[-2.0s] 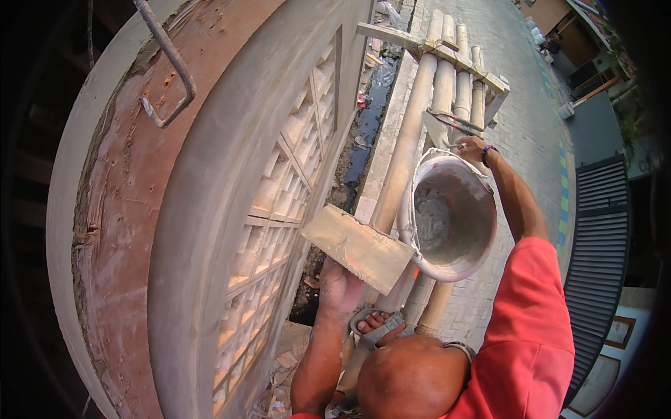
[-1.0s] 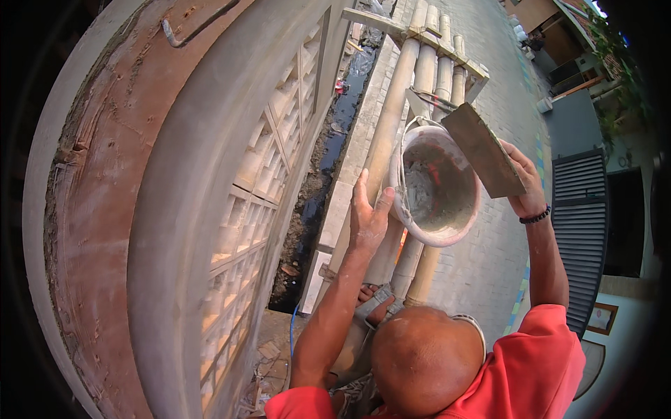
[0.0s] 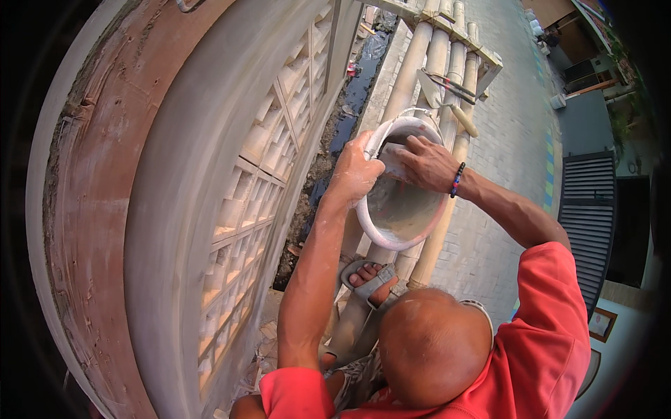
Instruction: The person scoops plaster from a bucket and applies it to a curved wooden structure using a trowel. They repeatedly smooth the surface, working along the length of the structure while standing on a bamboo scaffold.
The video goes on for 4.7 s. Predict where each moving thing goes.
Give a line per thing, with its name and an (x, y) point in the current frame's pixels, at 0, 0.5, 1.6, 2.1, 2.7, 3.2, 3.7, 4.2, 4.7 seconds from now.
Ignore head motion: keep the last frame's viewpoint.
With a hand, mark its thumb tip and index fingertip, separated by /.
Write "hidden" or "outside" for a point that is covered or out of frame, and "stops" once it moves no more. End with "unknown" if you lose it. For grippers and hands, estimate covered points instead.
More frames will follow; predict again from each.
rectangular wooden plastering float: (395, 160) (408, 177) (425, 196) (415, 210) (490, 177) (449, 129) (28, 228) (61, 313) (74, 320)
plaster bucket with pinkish rim: (403, 189) (398, 193) (398, 189) (403, 178) (424, 185) (420, 206) (438, 218) stops
left hand: (377, 167)/(383, 138) (378, 169)/(383, 139) (395, 173)/(391, 141) (375, 180)/(376, 148) (394, 191)/(376, 168) (410, 190)/(387, 168) (414, 182)/(388, 159) (426, 183)/(398, 158) (424, 183)/(393, 160)
right hand: (406, 174)/(393, 150) (418, 177)/(407, 164) (424, 191)/(411, 186) (423, 193)/(411, 196) (492, 172)/(475, 162) (462, 145)/(443, 137) unknown

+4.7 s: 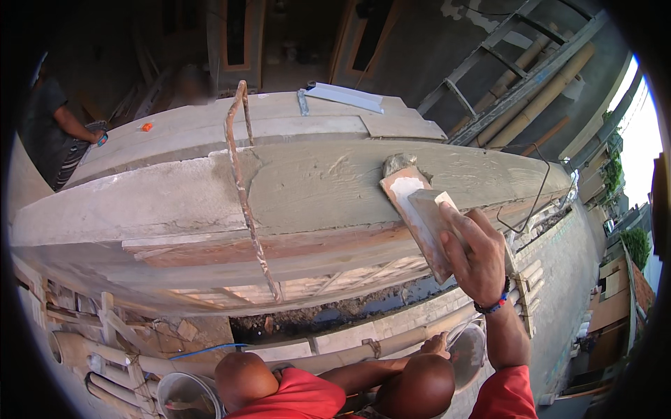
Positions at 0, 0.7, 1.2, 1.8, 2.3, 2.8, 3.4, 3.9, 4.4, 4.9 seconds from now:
rectangular wooden plastering float: (423, 218) (475, 209) (428, 173) (490, 240) (513, 212) (460, 174) (436, 162) (494, 161) (496, 167) (471, 154)
left hand: (447, 355)/(441, 332) (449, 355)/(441, 332) (449, 356)/(440, 333) (438, 325)/(425, 311) (490, 308)/(492, 287) (101, 69)/(116, 45) (216, 130)/(209, 129) (224, 134)/(218, 141) (233, 145)/(230, 153) (228, 148)/(226, 154)
right hand: (449, 235)/(446, 206) (493, 229)/(501, 199) (450, 180)/(444, 155) (509, 248)/(511, 224) (523, 233)/(522, 218) (478, 199)/(489, 177) (449, 173)/(459, 160) (505, 162)/(507, 162) (507, 169)/(510, 163) (481, 155)/(485, 149)

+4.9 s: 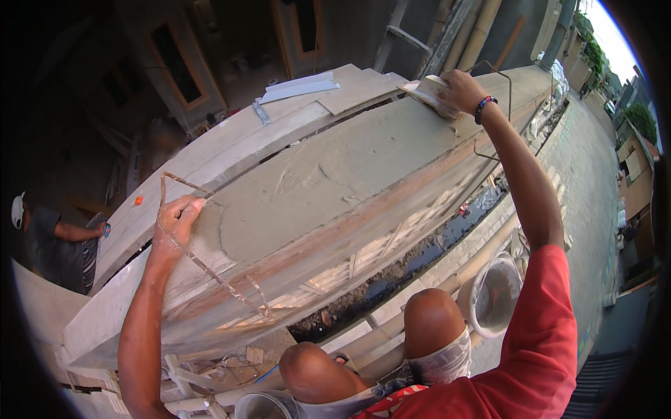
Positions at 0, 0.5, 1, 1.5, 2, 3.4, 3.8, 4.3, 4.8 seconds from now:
rectangular wooden plastering float: (429, 95) (387, 89) (438, 75) (438, 108) (436, 100) (320, 139) (276, 176) (281, 138) (394, 92)
left hand: (198, 203)/(202, 206) (198, 203)/(202, 205) (199, 203)/(202, 206) (202, 203)/(205, 204) (199, 203)/(203, 205) (212, 200)/(216, 199) (211, 198)/(216, 198) (211, 203)/(216, 192) (213, 201)/(219, 192)
right hand: (438, 92)/(441, 84) (384, 84)/(387, 75) (446, 68)/(441, 70) (451, 105)/(449, 92) (450, 95)/(438, 92) (329, 128)/(325, 108) (280, 163)/(276, 141) (282, 129)/(284, 116) (395, 82)/(397, 73)

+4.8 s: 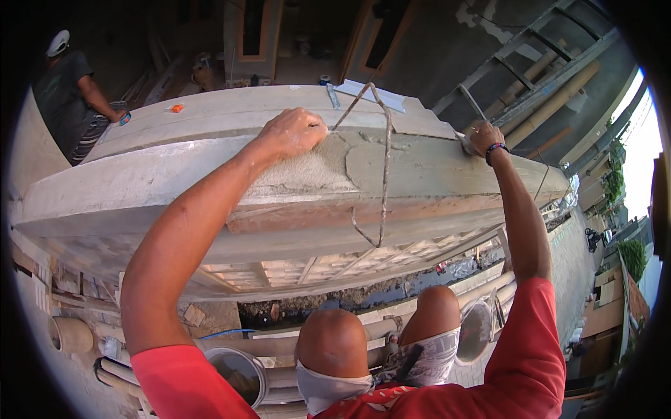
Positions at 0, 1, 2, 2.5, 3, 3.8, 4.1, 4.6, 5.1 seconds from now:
rectangular wooden plastering float: (467, 139) (492, 169) (456, 158) (514, 170) (502, 170) (473, 145) (445, 119) (498, 163) (485, 153)
left hand: (317, 136)/(317, 133) (307, 138)/(313, 132) (299, 139)/(306, 132) (291, 140)/(300, 133) stops
right hand: (472, 133)/(474, 127) (500, 169)/(502, 156) (464, 163)/(466, 149) (525, 169)/(524, 162) (516, 172)/(516, 161) (482, 145)/(477, 133) (464, 122)/(458, 109) (509, 163)/(508, 154) (501, 159)/(495, 147)

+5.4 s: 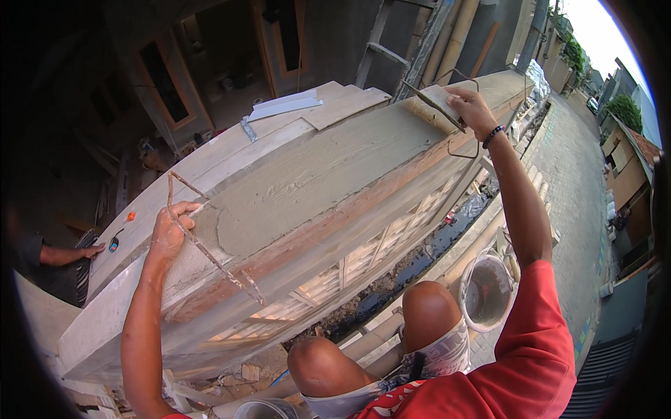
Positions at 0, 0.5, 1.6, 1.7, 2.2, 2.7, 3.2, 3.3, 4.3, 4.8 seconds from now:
rectangular wooden plastering float: (435, 106) (323, 160) (331, 152) (296, 174) (352, 108) (350, 111) (321, 150) (317, 151) (352, 150) (348, 192)
left hand: (188, 226)/(197, 210) (189, 223)/(199, 210) (196, 218)/(205, 207) (196, 218)/(205, 207) (197, 219)/(206, 205) (193, 218)/(199, 220) (214, 230)/(210, 235) (214, 231)/(210, 236) (215, 239)/(212, 240) (213, 240)/(210, 241)
right hand: (448, 98)/(442, 92) (343, 154)/(339, 139) (346, 140)/(343, 125) (315, 156)/(311, 141) (378, 94)/(358, 94) (356, 82)/(349, 94) (321, 123)/(318, 134) (316, 126)/(313, 137) (357, 138)/(362, 155) (349, 198)/(360, 191)

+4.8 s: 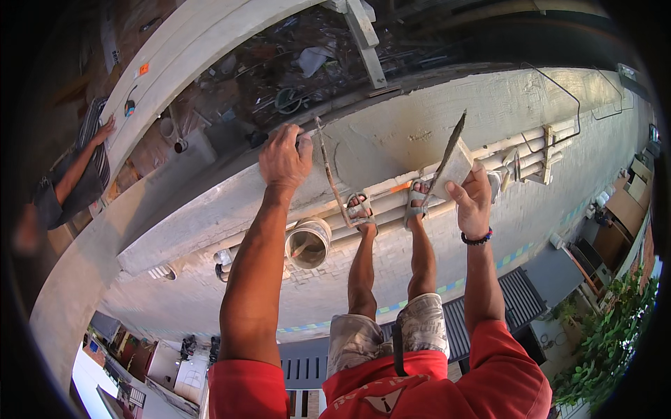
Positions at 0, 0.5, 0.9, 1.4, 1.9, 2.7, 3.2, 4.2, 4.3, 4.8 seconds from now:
rectangular wooden plastering float: (451, 162) (424, 151) (445, 201) (440, 139) (446, 166) (528, 125) (512, 97) (511, 90) (510, 68) (478, 58)
left hand: (307, 137)/(300, 133) (304, 134)/(297, 133) (301, 134)/(295, 132) (299, 130)/(294, 130) (295, 133)/(293, 131) (290, 133)/(288, 131) (293, 134)/(291, 131) (302, 138)/(296, 134) stops
right hand: (452, 181)/(457, 160) (421, 180)/(438, 169) (446, 223)/(458, 209) (456, 168)/(464, 148) (451, 197)/(466, 183) (535, 137)/(545, 134) (519, 112)/(529, 105) (533, 90)/(519, 84) (531, 63)/(518, 60) (487, 37)/(480, 41)

